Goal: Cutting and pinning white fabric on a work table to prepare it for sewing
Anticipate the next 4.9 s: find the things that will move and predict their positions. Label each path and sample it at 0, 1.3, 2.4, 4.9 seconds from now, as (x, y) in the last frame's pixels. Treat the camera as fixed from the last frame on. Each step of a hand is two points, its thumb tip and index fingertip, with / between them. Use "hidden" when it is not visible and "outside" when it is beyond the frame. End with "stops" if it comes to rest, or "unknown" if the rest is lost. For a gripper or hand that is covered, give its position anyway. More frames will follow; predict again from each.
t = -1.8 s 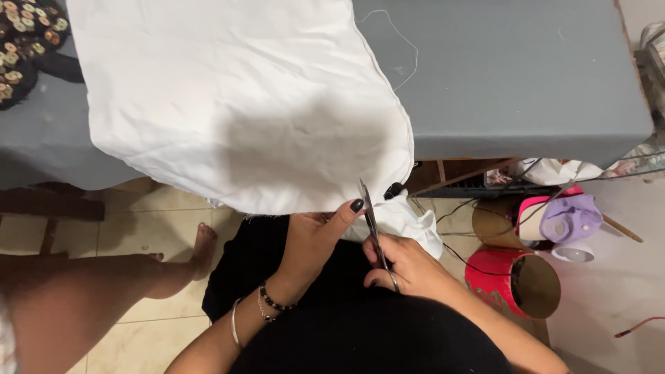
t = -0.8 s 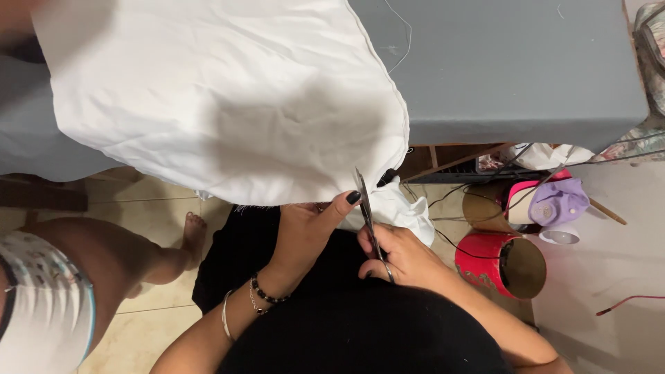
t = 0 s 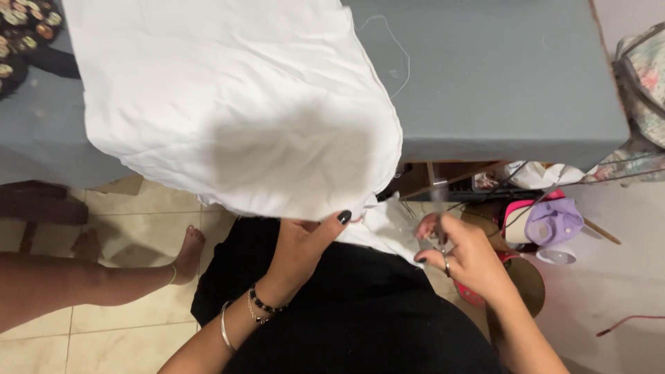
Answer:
white fabric panel: (239, 104) (253, 91) (385, 103) (352, 71)
metal scissors: (439, 213) (475, 187) (631, 205) (654, 54)
left hand: (353, 215)/(349, 199) (355, 202)/(360, 215) outside (119, 119)/(129, 107)
right hand: (409, 257)/(421, 230) (403, 203)/(427, 203) (568, 174)/(612, 184) (590, 101)/(624, 97)

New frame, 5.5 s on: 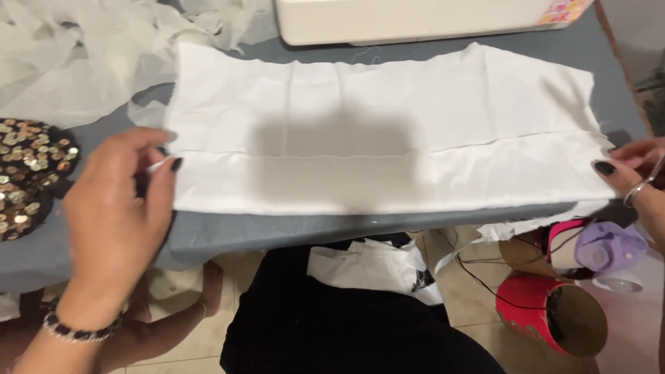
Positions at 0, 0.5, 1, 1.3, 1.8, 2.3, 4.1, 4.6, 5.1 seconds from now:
white fabric panel: (379, 135) (359, 140) (362, 152) (381, 143) (405, 141) (386, 142) (325, 144) (343, 135) (386, 139)
metal scissors: (652, 175) outside outside outside (656, 223) outside hidden hidden hidden
left hand: (162, 161)/(164, 137) (228, 167)/(249, 133) (503, 264)/(555, 190) (542, 248)/(566, 189) (577, 181)/(580, 190) (579, 174)/(589, 180) (200, 209)/(184, 181) (162, 174)/(154, 182) (163, 168)/(167, 154)
right hand: (614, 169)/(609, 160) (619, 185)/outside (630, 179)/outside (628, 181)/(654, 174) (580, 230)/(618, 244) outside unknown

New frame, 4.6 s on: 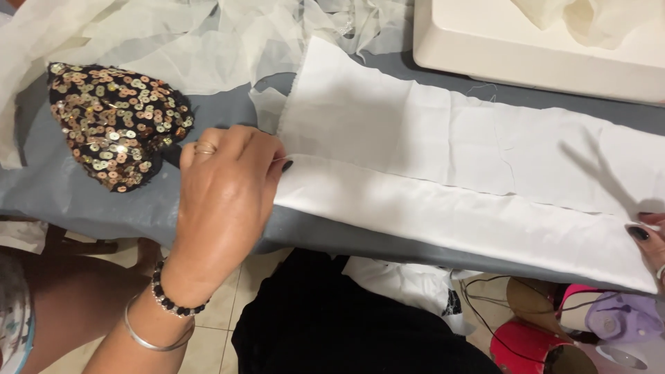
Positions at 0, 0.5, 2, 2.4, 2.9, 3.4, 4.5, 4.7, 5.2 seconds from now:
white fabric panel: (468, 166) (469, 170) (495, 182) (469, 172) (465, 166) (466, 147) (460, 171) (452, 169) (450, 172)
metal scissors: hidden hidden (618, 153) (560, 118) stops
left hand: (277, 158)/(271, 165) (290, 155)/(299, 144) (351, 189)/(358, 165) (354, 192)/(328, 156) (315, 158)/(330, 142) (312, 173)/(297, 172) (279, 170)/(271, 143) (294, 162)/(277, 167) (509, 337)/(555, 267)

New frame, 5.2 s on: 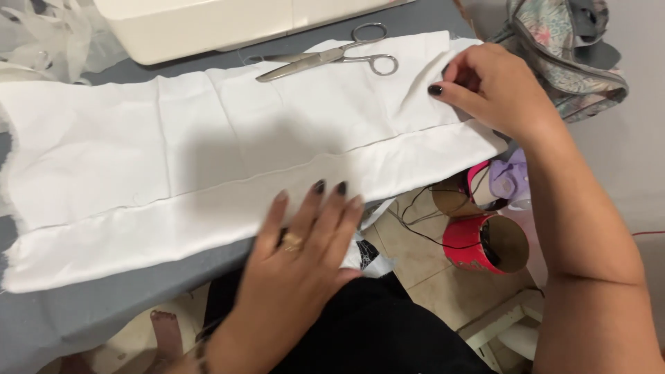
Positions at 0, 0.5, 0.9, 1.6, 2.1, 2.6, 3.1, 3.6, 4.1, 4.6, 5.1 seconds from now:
white fabric panel: (255, 156) (250, 159) (250, 160) (274, 137) (273, 143) (260, 143) (265, 142) (264, 151) (252, 155) (251, 158) (260, 149)
left hand: (370, 276)/(361, 199) (369, 261)/(372, 190) (367, 256)/(374, 186) (314, 269)/(276, 191) (85, 246)/(43, 231) (48, 231)/(36, 237) (122, 250)/(72, 215) (248, 289)/(188, 216) (225, 295)/(172, 227) unknown
right hand: (442, 86)/(451, 90) (437, 87)/(459, 91) (466, 81)/(476, 58) (359, 278)/(332, 186) (267, 357)/(203, 271) (214, 349)/(162, 251) (219, 352)/(169, 256) (269, 320)/(247, 218) (412, 230)/(404, 143) (486, 136)/(460, 133) (512, 135)/(477, 104)

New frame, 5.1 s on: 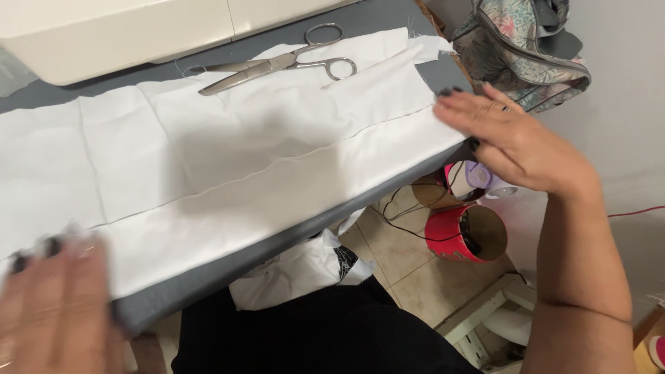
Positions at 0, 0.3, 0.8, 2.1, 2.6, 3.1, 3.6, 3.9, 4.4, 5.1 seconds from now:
white fabric panel: (208, 177) (199, 178) (201, 172) (220, 157) (161, 204) (163, 233) (153, 199) (163, 183) (168, 194) (239, 151)
left hand: (136, 301)/(114, 233) (400, 269)/(390, 185) (414, 242)/(410, 161) (305, 284)/(267, 211) (161, 348)/(64, 274) (117, 368)/(18, 299) (126, 358)/(45, 283) (137, 344)/(71, 279) (123, 354)/(49, 285) (11, 296)/outside
right hand: (477, 141)/(440, 111) (448, 110)/(438, 95) (442, 99)/(445, 98) (412, 183)/(408, 111) unknown

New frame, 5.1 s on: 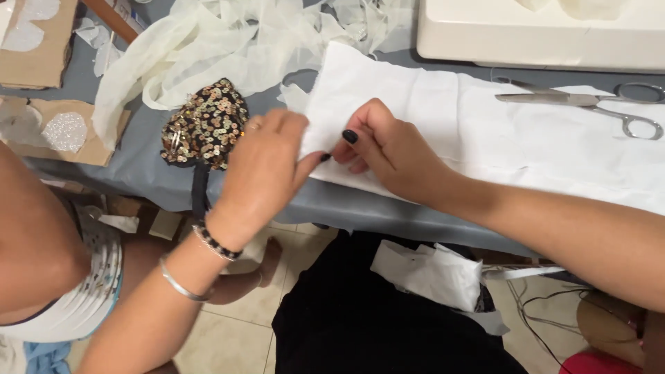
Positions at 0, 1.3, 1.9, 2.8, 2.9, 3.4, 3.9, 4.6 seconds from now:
small sewing pin: hidden (350, 140) (339, 152) (341, 153) (340, 157) (342, 153) (348, 159) (352, 153)
left hand: (320, 155)/(307, 134) (333, 145)/(317, 120) (334, 144)/(321, 117) (332, 143)/(320, 116) (338, 141)/(324, 115) (338, 149)/(326, 117) (337, 149)/(323, 120) (336, 152)/(331, 119)
right hand: (348, 134)/(350, 139) (364, 143)/(367, 145) (353, 154)/(364, 154) (354, 156)/(368, 152) (351, 157)/(366, 156) (354, 152)/(369, 153) (360, 163)/(362, 164) (374, 156)/(362, 154)

